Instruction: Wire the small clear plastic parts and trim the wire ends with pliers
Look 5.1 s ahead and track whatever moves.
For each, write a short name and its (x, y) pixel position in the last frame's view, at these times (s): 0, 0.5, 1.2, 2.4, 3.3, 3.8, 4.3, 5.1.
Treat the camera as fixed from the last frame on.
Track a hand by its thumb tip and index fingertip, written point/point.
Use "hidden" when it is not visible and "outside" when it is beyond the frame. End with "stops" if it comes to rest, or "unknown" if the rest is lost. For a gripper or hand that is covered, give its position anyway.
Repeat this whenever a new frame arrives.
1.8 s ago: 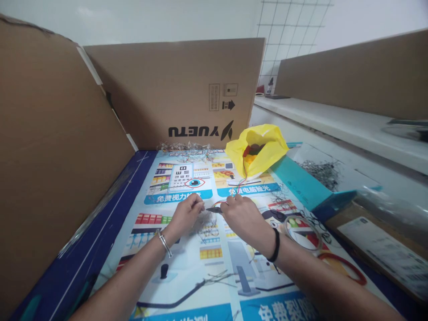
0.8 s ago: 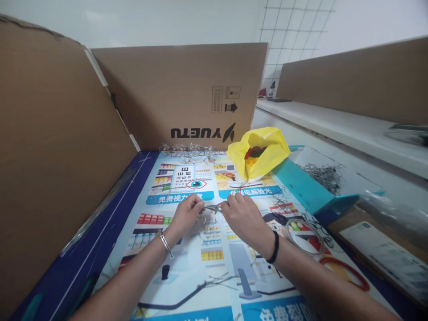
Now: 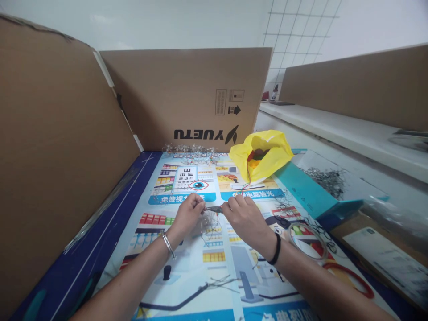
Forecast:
left hand: (204, 203)/(203, 205) (203, 204)/(203, 205) (205, 207)/(208, 210) (205, 206)/(206, 208) (206, 205)/(206, 207) (208, 208)/(207, 209) (208, 210)/(206, 209) (206, 209)/(209, 212)

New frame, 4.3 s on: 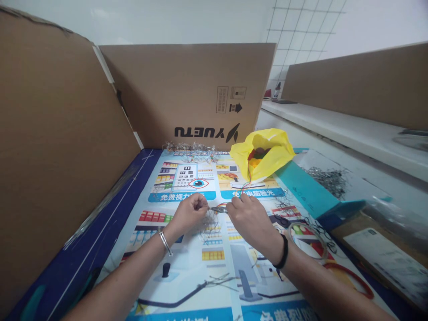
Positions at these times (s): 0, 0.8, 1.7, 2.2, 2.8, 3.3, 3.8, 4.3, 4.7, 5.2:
left hand: (207, 208)/(206, 208) (206, 207)/(208, 211) (209, 210)/(209, 214) (209, 210)/(207, 214) (210, 208)/(206, 214) (211, 209)/(207, 213) (210, 210)/(207, 214) (211, 208)/(209, 213) (210, 208)/(208, 211) (209, 214)/(206, 217)
right hand: (233, 211)/(233, 214) (234, 210)/(233, 213) (227, 205)/(225, 207) (225, 212)/(228, 209) (224, 213)/(226, 215) (222, 214)/(226, 219) (221, 212)/(224, 215) (223, 212)/(225, 213) (222, 215)/(227, 219) (226, 210)/(230, 208)

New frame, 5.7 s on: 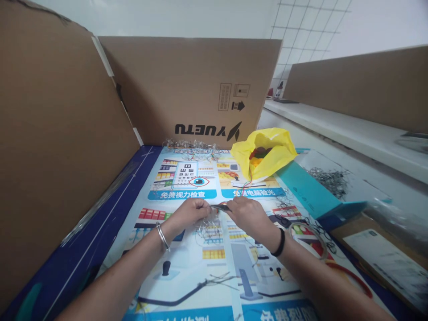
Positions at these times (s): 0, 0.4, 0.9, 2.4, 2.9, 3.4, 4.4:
left hand: (212, 212)/(208, 216) (211, 208)/(209, 213) (211, 204)/(209, 207) (210, 201)/(208, 203) (209, 203)/(205, 207) (212, 211)/(208, 214) (211, 212)/(209, 215)
right hand: (227, 210)/(230, 210) (225, 213)/(229, 214) (222, 215)/(231, 223) (218, 217)/(222, 229) (224, 213)/(230, 220) (231, 204)/(232, 206) (229, 207)/(232, 210)

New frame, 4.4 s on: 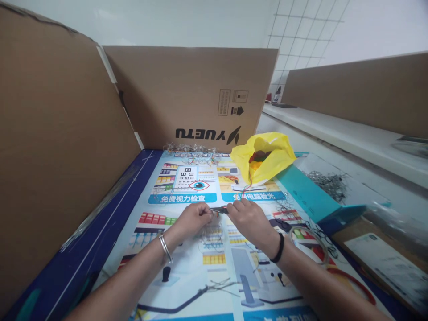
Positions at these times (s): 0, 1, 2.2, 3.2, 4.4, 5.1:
wire piece with small clear plastic parts: (211, 226) (209, 226) (199, 231) (198, 230) (198, 228) (205, 230)
left hand: (211, 216)/(209, 219) (208, 208)/(206, 215) stops
right hand: (230, 211)/(232, 213) (232, 213)/(232, 217) (231, 208)/(227, 204) (232, 209)/(227, 204) (231, 209)/(229, 206) (231, 207)/(233, 210)

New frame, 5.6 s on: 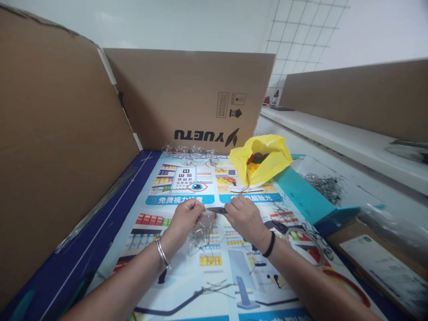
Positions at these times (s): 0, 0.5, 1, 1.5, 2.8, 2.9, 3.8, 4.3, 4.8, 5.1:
wire piece with small clear plastic parts: (203, 231) (197, 233) (205, 224) (206, 223) (203, 222) (202, 222) (203, 229) stops
left hand: (203, 208)/(202, 213) (204, 207)/(199, 216) (200, 202)/(202, 208) (202, 203)/(204, 209) (198, 199)/(200, 202) (200, 200)/(202, 205) (205, 206)/(204, 214) (205, 209)/(204, 216) (201, 225)/(208, 217) (202, 224)/(207, 217)
right hand: (225, 211)/(230, 213) (224, 214)/(229, 213) (219, 215)/(226, 227) (216, 215)/(224, 226) (219, 216)/(223, 217) (222, 211)/(228, 214) (231, 209)/(230, 213) (223, 215)/(228, 214) stops

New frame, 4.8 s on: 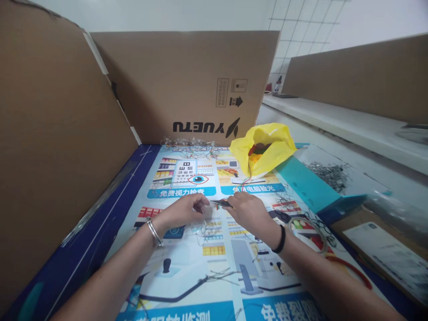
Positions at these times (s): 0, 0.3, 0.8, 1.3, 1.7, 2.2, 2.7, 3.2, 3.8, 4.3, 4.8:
wire piece with small clear plastic parts: (207, 223) (207, 223) (208, 224) (206, 218) (207, 216) (209, 214) (207, 217) (207, 218) (198, 225) (199, 230) (199, 231)
left hand: (203, 217)/(210, 209) (204, 216)/(209, 209) (211, 218)/(212, 214) (207, 208)/(203, 206) (211, 205)/(205, 204) (213, 205)/(215, 204) (211, 209)/(215, 208) (212, 204)/(212, 209) (207, 215)/(208, 204) (208, 221)/(212, 206) (209, 223)/(212, 208)
right hand: (226, 207)/(230, 206) (227, 207)/(230, 206) (225, 208)/(230, 206) (224, 211)/(229, 210) (223, 209)/(227, 208) (224, 207)/(229, 208) (224, 207)/(228, 208) (223, 206)/(228, 208) (220, 213)/(225, 213) stops

